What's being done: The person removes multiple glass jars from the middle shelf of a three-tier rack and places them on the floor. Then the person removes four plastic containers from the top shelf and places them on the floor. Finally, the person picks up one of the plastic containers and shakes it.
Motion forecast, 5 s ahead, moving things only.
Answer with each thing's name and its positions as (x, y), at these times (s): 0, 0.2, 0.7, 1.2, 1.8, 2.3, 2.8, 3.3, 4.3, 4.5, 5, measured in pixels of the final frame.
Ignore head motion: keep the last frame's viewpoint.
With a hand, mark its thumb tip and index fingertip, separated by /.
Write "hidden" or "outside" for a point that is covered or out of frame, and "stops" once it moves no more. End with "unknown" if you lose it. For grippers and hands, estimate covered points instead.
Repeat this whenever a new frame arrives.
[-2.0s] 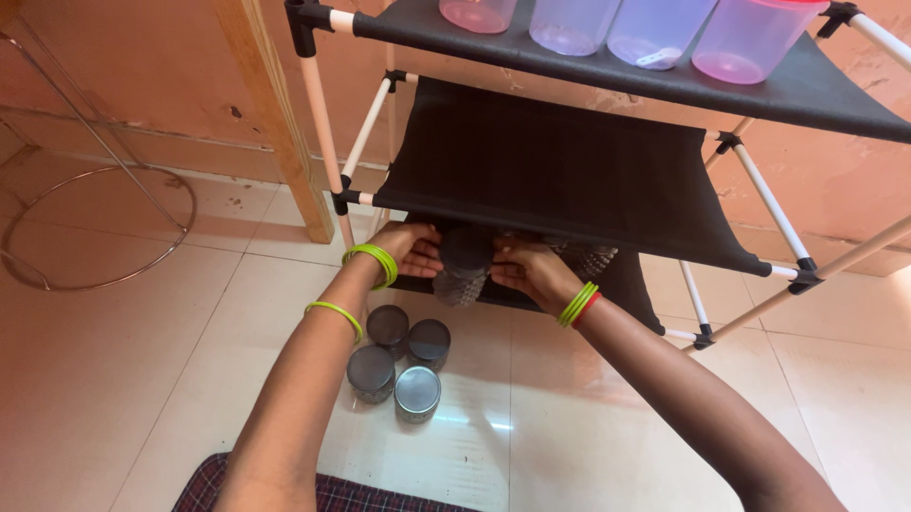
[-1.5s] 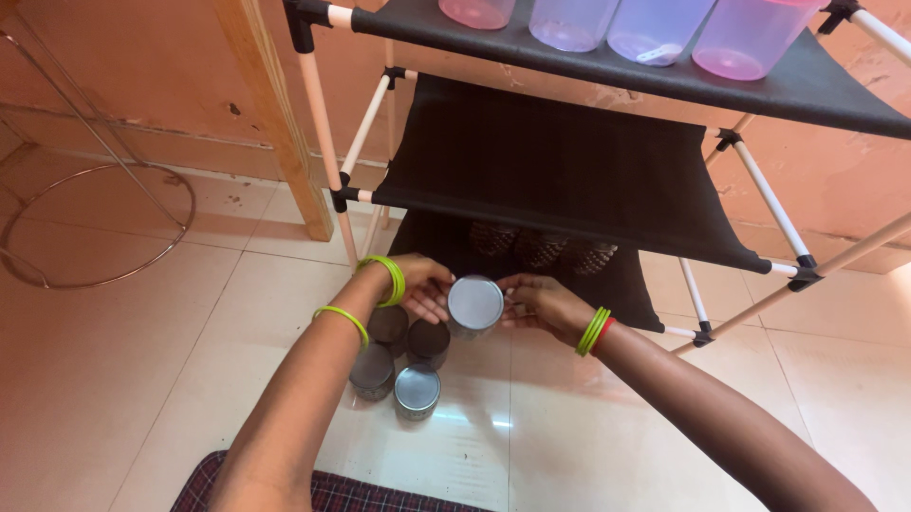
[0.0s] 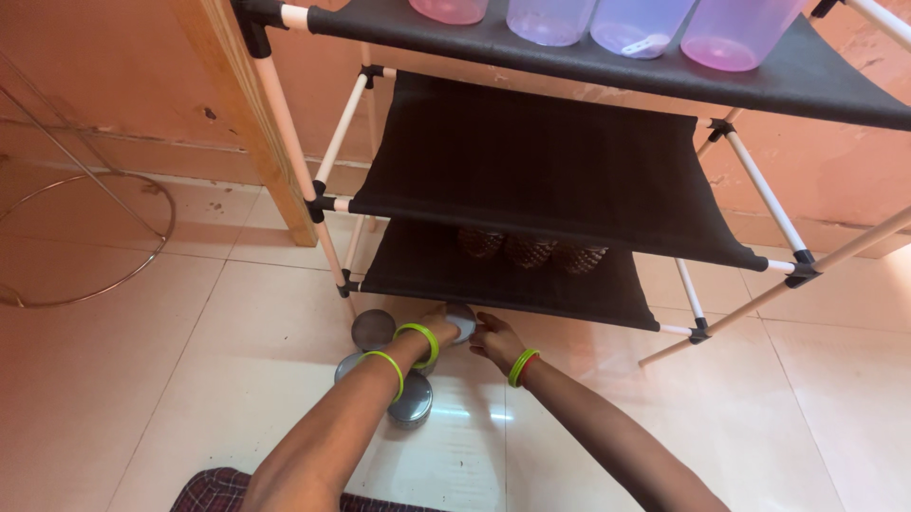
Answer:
textured glass jar with metal lid: (481, 243) (481, 243) (481, 243) (481, 243) (485, 243) (485, 248) (486, 246) (490, 259) (497, 323) (495, 334) (491, 352)
left hand: (454, 332)/(448, 311) (447, 327)/(443, 314) (434, 333)/(432, 327) (449, 296)/(455, 302) (464, 226)/(468, 209) (476, 214)/(472, 207) (466, 216)/(466, 210) (469, 236)/(469, 227) (463, 313)/(469, 310) (463, 323)/(467, 319) (463, 338)/(462, 341)
right hand: (472, 335)/(478, 314) (471, 334)/(479, 310) (469, 343)/(471, 319) (488, 312)/(477, 292) (520, 243)/(512, 233) (509, 241)/(502, 235) (517, 240)/(509, 233) (528, 246)/(520, 240) (531, 330)/(521, 311) (529, 337)/(518, 318) (521, 359)/(513, 338)

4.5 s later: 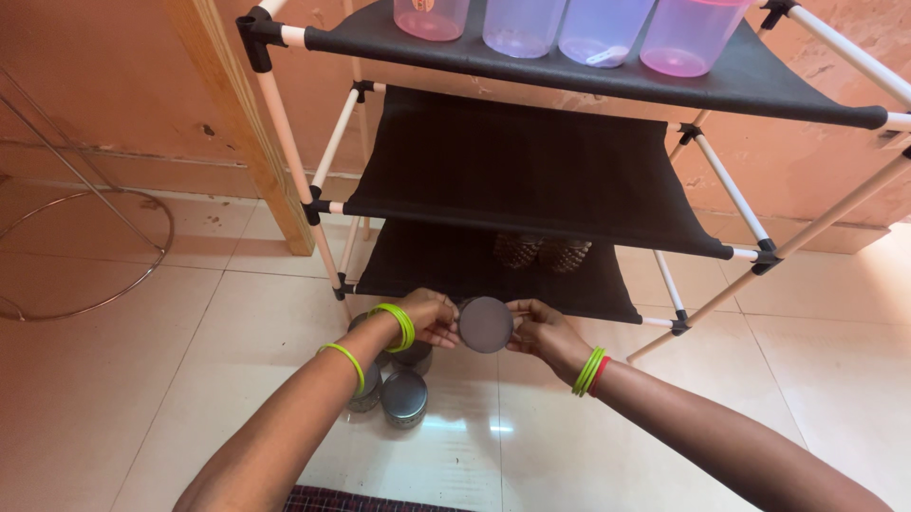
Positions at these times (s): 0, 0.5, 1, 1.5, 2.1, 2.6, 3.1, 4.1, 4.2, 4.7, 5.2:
textured glass jar with metal lid: (484, 326) (482, 345) (469, 361) (461, 361) stops
left hand: (454, 318)/(458, 315) (455, 333)/(454, 336) (451, 357)/(449, 359) (447, 360)/(443, 364) (446, 363)/(442, 367) (436, 338)/(429, 325) (437, 326)/(422, 302) (437, 320)/(425, 299) (437, 319)/(424, 297) (436, 318)/(431, 295) (448, 301)/(448, 309)
right hand: (516, 326)/(505, 310) (510, 350)/(502, 331) (493, 365)/(487, 352) (482, 366)/(478, 354) (477, 369)/(480, 348) (515, 307)/(515, 309) (521, 303)/(515, 312) (522, 300)/(516, 309) (522, 299)/(516, 308) (520, 297)/(515, 306) (499, 313)/(492, 317)

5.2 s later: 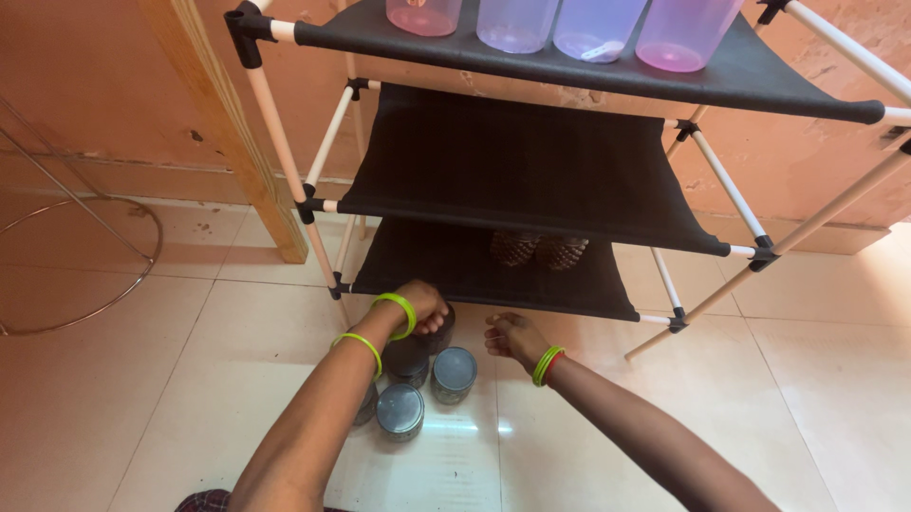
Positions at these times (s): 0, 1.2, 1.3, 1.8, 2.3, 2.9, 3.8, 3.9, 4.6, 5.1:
textured glass jar with metal lid: (514, 247) (523, 250) (523, 251) (519, 255) (515, 263) (508, 318) (487, 329) (482, 334) (477, 341) (477, 341)
left hand: (443, 307)/(443, 315) (506, 254)/(504, 229) (508, 256)/(507, 232) (497, 258)/(491, 228) (486, 258)/(492, 239) (479, 296)/(483, 302) (481, 335)/(476, 323) (476, 339)/(468, 331) (472, 337)/(476, 346) (521, 274)/(529, 256)
right hand: (495, 318)/(488, 322) (536, 264)/(536, 241) (536, 265)/(534, 241) (536, 260)/(537, 244) (545, 257)/(544, 250) (535, 305)/(534, 304) (508, 335)/(505, 329) (502, 344)/(497, 335) (502, 345)/(494, 339) (594, 251)/(589, 239)

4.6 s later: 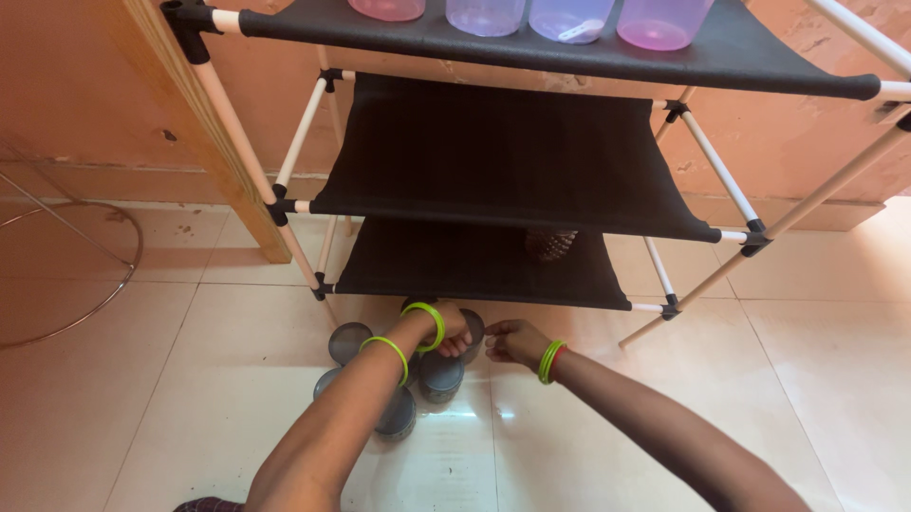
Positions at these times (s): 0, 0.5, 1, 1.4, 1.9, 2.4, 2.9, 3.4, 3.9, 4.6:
textured glass jar with metal lid: (551, 245) (551, 245) (563, 243) (563, 243) (555, 250) (522, 273) (484, 357) (454, 426) (436, 429) (432, 426)
left hand: (462, 333)/(467, 342) (510, 267)/(517, 248) (541, 254)/(536, 219) (542, 254)/(544, 217) (521, 249)/(526, 223) (496, 255)/(502, 244) (472, 326)/(469, 331) (440, 398)/(436, 401) (426, 403)/(421, 402) (424, 401)/(416, 403)
right hand: (492, 340)/(485, 334) (584, 240)/(578, 229) (591, 238)/(588, 215) (586, 237)/(584, 221) (604, 217)/(591, 216) (558, 255)/(550, 250) (518, 333)/(515, 328) (483, 407)/(482, 403) (461, 417)/(462, 413) (460, 420)/(457, 408)

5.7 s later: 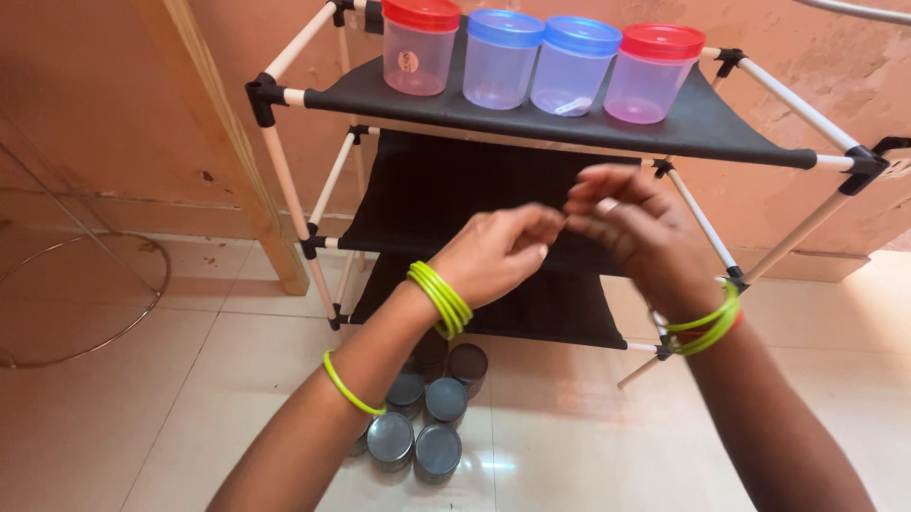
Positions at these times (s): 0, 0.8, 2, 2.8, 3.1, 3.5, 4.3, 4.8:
pink plastic container with red lid: (651, 73) (664, 67) (699, 89) (534, 249) (485, 309) (472, 362) (412, 375) (349, 365)
left hand: (542, 249)/(558, 223) (685, 23)/(640, 40) (649, 111)/(643, 63) (514, 220)/(499, 198) (476, 281)/(471, 262) (463, 345)/(459, 330) (403, 363)/(407, 347) (343, 340)/(343, 332)
right hand: (609, 204)/(590, 179) (764, 7)/(719, 27) (885, 87)/(794, 54) (658, 219)/(593, 202) (555, 277)/(523, 268) (502, 347)/(495, 334) (443, 372)/(438, 361) (389, 364)/(386, 344)

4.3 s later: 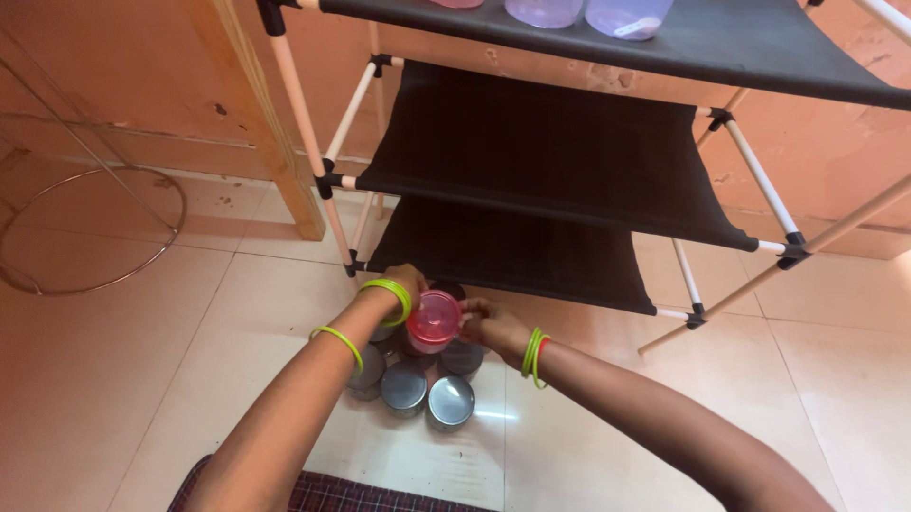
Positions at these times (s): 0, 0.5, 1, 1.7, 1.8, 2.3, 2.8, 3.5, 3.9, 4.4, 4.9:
pink plastic container with red lid: (434, 321) (365, 305) stops
left hand: (419, 310)/(424, 295) (359, 283)/(359, 275) (356, 291)/(359, 283) (358, 292)/(358, 282) (365, 288)/(365, 281) (437, 257)/(437, 255) (511, 199)/(518, 183) (609, 126)/(637, 69) (632, 54)/outside outside outside
right hand: (462, 322)/(457, 310) (406, 310)/(403, 290) (401, 316)/(400, 294) (411, 306)/(410, 288) (413, 304)/(409, 286) (459, 288)/(435, 270) (556, 214)/(522, 185) (669, 124)/(627, 75) (761, 57)/(721, 3) outside outside

